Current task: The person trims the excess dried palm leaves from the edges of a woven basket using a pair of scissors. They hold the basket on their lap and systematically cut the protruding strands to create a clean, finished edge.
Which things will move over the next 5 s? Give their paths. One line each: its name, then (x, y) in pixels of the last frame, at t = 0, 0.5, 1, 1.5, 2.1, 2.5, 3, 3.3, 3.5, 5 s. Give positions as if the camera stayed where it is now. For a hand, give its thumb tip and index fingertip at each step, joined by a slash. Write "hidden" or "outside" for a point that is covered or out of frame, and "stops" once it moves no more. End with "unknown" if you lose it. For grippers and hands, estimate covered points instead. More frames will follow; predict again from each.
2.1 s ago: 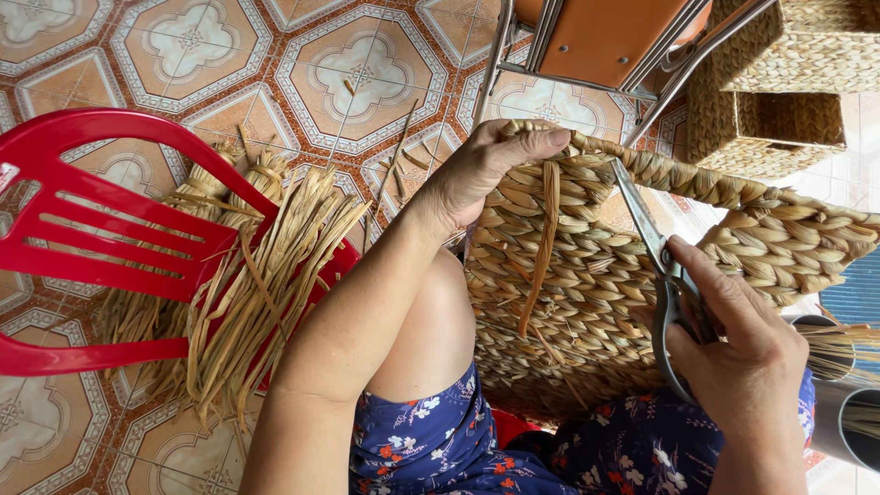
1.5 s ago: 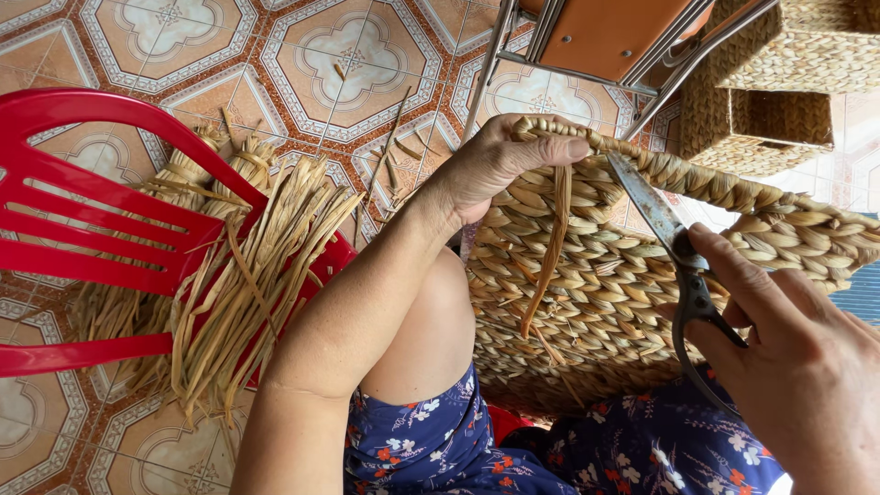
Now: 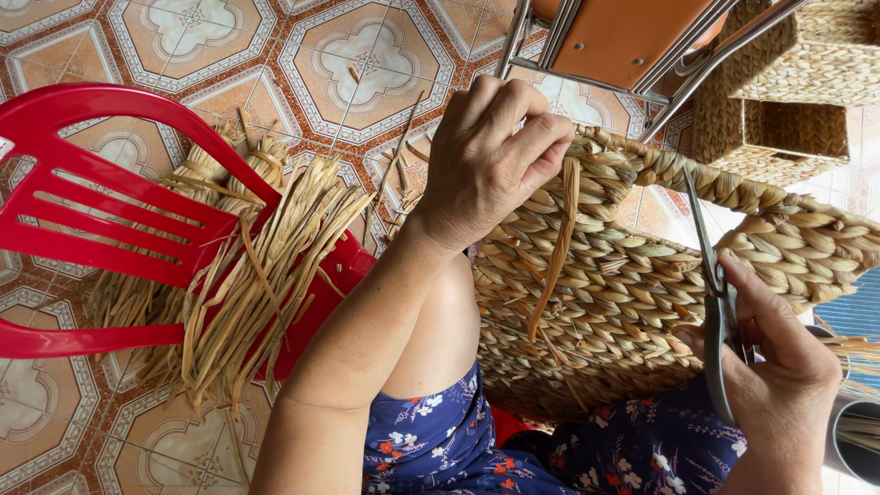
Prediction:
metal scissors with dark handles: (716, 282) (720, 282) (715, 282) (648, 278) (651, 270) (654, 249) (646, 246) (647, 249) (647, 251) (674, 266)
woven basket panel with handle slot: (639, 278) (640, 278) (638, 278) (622, 277) (629, 275) stops
left hand: (562, 141)/(559, 135) (529, 141)/(527, 121) (532, 152)/(542, 133) (523, 172)/(530, 158) (529, 137)/(545, 133) (542, 153)/(550, 157) (556, 154)/(559, 155) (557, 153)/(557, 158) (561, 158)/(555, 167) (564, 156)/(562, 158)
right hand: (683, 333)/(734, 263) (687, 331)/(734, 263) (683, 333)/(732, 267) (628, 328)/(661, 259) (630, 323)/(662, 250) (628, 310)/(669, 231) (655, 318)/(664, 236) (656, 318)/(662, 236) (661, 320)/(664, 236) (677, 345)/(692, 253)

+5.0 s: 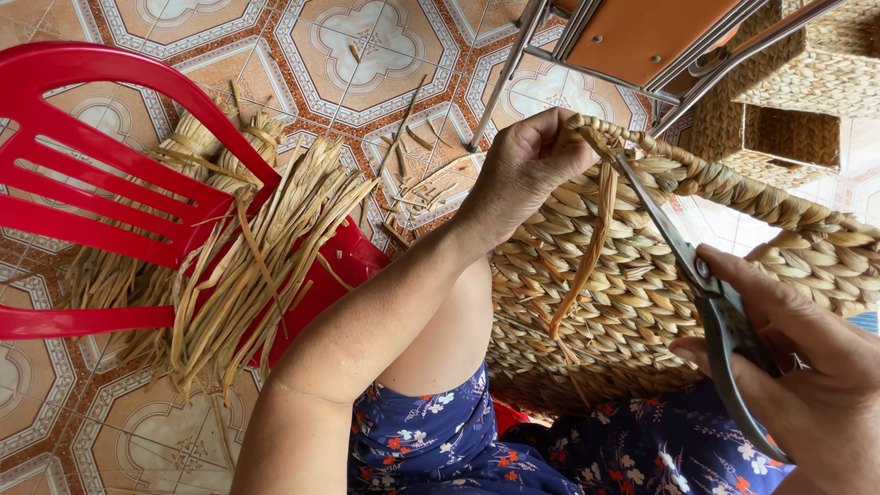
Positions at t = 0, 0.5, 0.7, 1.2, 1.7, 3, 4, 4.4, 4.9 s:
metal scissors with dark handles: (700, 274) (688, 278) (672, 266) (671, 250) (662, 236) (780, 255) (765, 248) (605, 215) (729, 174)
long dried palm leaf strand: (594, 250) (594, 250) (594, 250) (594, 250) (594, 250) (594, 250) (594, 250) (597, 288) (681, 210)
left hand: (591, 156)/(586, 157) (569, 153)/(583, 147) (569, 138)/(582, 146) (561, 138)/(580, 147) (527, 129)/(568, 128) (569, 137)/(574, 122) (553, 140)/(559, 130) (550, 130)/(562, 124) (551, 152)/(553, 143)
right hand: (699, 353)/(720, 262) (688, 339)/(701, 256) (676, 335)/(694, 249) (676, 315)/(697, 241) (665, 321)/(689, 235) (770, 327)/(779, 233) (743, 308)/(774, 225) (585, 273)/(640, 214) (704, 232)/(767, 194)

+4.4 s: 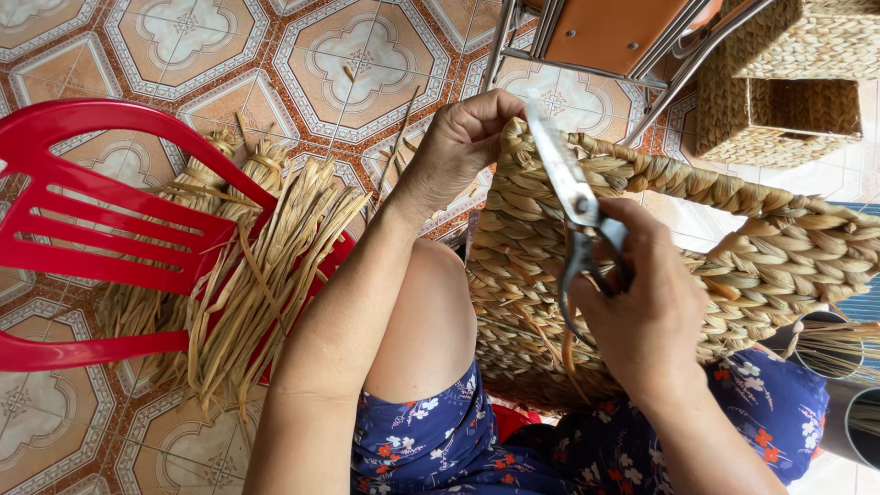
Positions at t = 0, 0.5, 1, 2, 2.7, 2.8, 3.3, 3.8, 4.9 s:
metal scissors with dark handles: (583, 210) (699, 162) (669, 180) (710, 173) (710, 179) (710, 177) (703, 173) (747, 149) (799, 129)
long dried palm leaf strand: (568, 282) (641, 200) (635, 220) (661, 215) (661, 215) (660, 215) (658, 211) (657, 228) (644, 250)
left hand: (522, 131)/(535, 124) (526, 153)/(528, 144) (515, 139)/(539, 134) (559, 130)/(568, 125) (565, 157)/(585, 143) (565, 149)/(582, 144) (538, 152)/(563, 157) (564, 156)/(572, 154) (585, 155)/(587, 157)
right hand: (570, 269)/(615, 207) (682, 221)/(736, 179) (653, 231)/(709, 185) (681, 224)/(745, 186) (686, 224)/(743, 192) (689, 223)/(744, 191) (688, 225)/(738, 185) (708, 208)/(773, 158) (749, 202)/(798, 163)

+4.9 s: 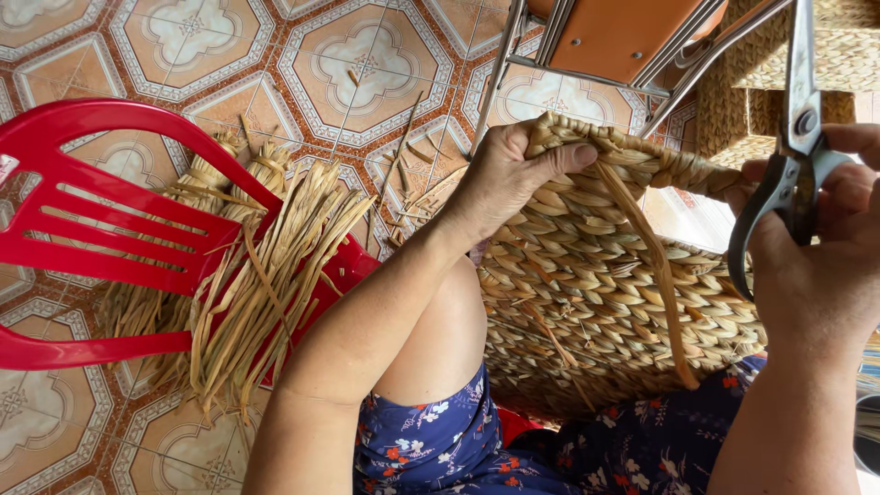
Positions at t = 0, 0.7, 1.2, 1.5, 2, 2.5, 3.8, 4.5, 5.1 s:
metal scissors with dark handles: (803, 129) (815, 182) (676, 247) (691, 250) (668, 232) (666, 223) (772, 266) (663, 222) (661, 239)
long dried palm leaf strand: (660, 261) (660, 261) (660, 261) (660, 261) (660, 261) (660, 261) (660, 261) (638, 296) (705, 351)
left hand: (589, 156)/(591, 159) (548, 136)/(565, 135) (578, 143)/(592, 140) (573, 139)/(586, 143) (579, 136)/(591, 144) (568, 120)/(585, 142) (534, 116)/(527, 105) (616, 261)/(635, 245) (661, 309)/(691, 296)
right hand: (754, 203)/(803, 163) (771, 248)/(829, 197) (681, 313)/(705, 234) (697, 313)/(721, 239) (669, 286)/(692, 216) (672, 287)/(695, 221) (749, 298)/(811, 267) (683, 270)/(684, 206) (679, 272)/(685, 224)

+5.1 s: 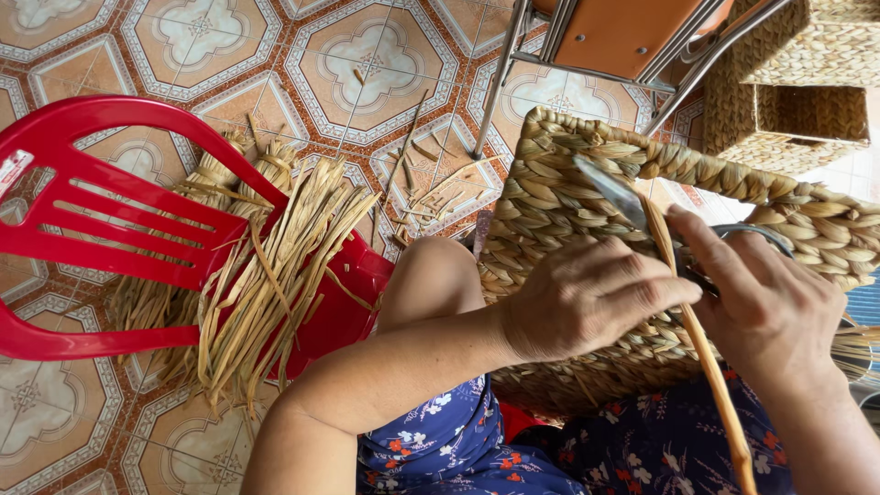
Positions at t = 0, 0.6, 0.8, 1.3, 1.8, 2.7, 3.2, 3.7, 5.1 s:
metal scissors with dark handles: (663, 237) outside (871, 277) (872, 283) (690, 296) (662, 310) (661, 302) (666, 299) (672, 291)
long dried palm leaf strand: (701, 344) (655, 464) stops
left hand: (661, 306)/(691, 292) (564, 142)/(545, 161) (572, 144)/(566, 138) (568, 137)/(536, 156) (576, 231)/(571, 209) (589, 238)/(581, 237) (543, 189)/(513, 151) (585, 218)/(586, 172) (575, 220)/(581, 194)
right hand: (681, 270)/(686, 222) (863, 276)/(854, 294) (836, 253)/(835, 284) (833, 266)/(836, 283) (701, 351)/(718, 292) (674, 368)/(676, 299) (673, 361)/(673, 290) (669, 348)/(677, 285) (691, 350)/(690, 285)

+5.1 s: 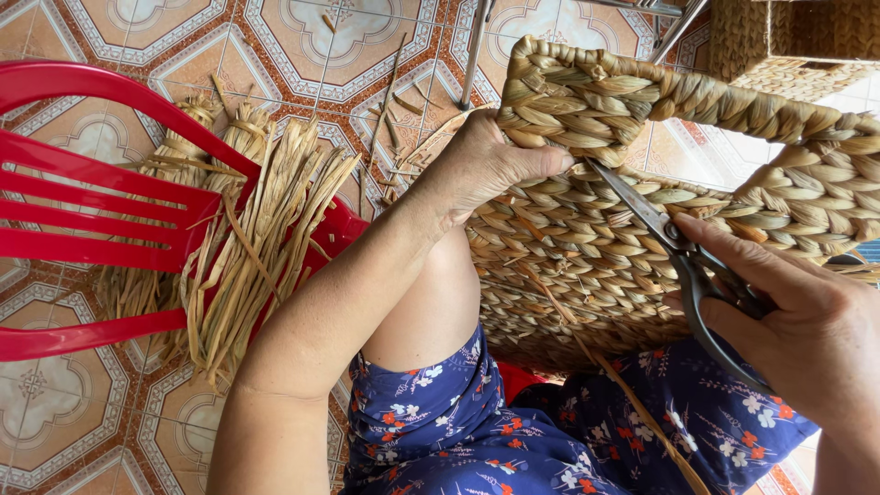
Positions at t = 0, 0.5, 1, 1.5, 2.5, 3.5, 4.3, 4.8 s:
metal scissors with dark handles: (674, 237) (677, 266) (673, 242) (672, 242) (728, 284) (870, 187) outside (762, 268)
woven basket panel with handle slot: (643, 213) (646, 211) (647, 216) (644, 217) (645, 224) (647, 211) (641, 222) (639, 234)
left hand: (565, 167)/(570, 138) (566, 162)/(577, 137) (565, 166)/(574, 137) (564, 165)/(573, 142) (559, 165)/(566, 145) (556, 146)/(558, 110) (650, 171)/(664, 137) (681, 197)/(681, 183)
right hand: (695, 299)/(693, 229) (704, 327)/(692, 250) (702, 304)/(690, 230) (701, 302)/(694, 229) (717, 343)/(739, 261) (808, 195)/(859, 150) outside (763, 322)/(792, 254)

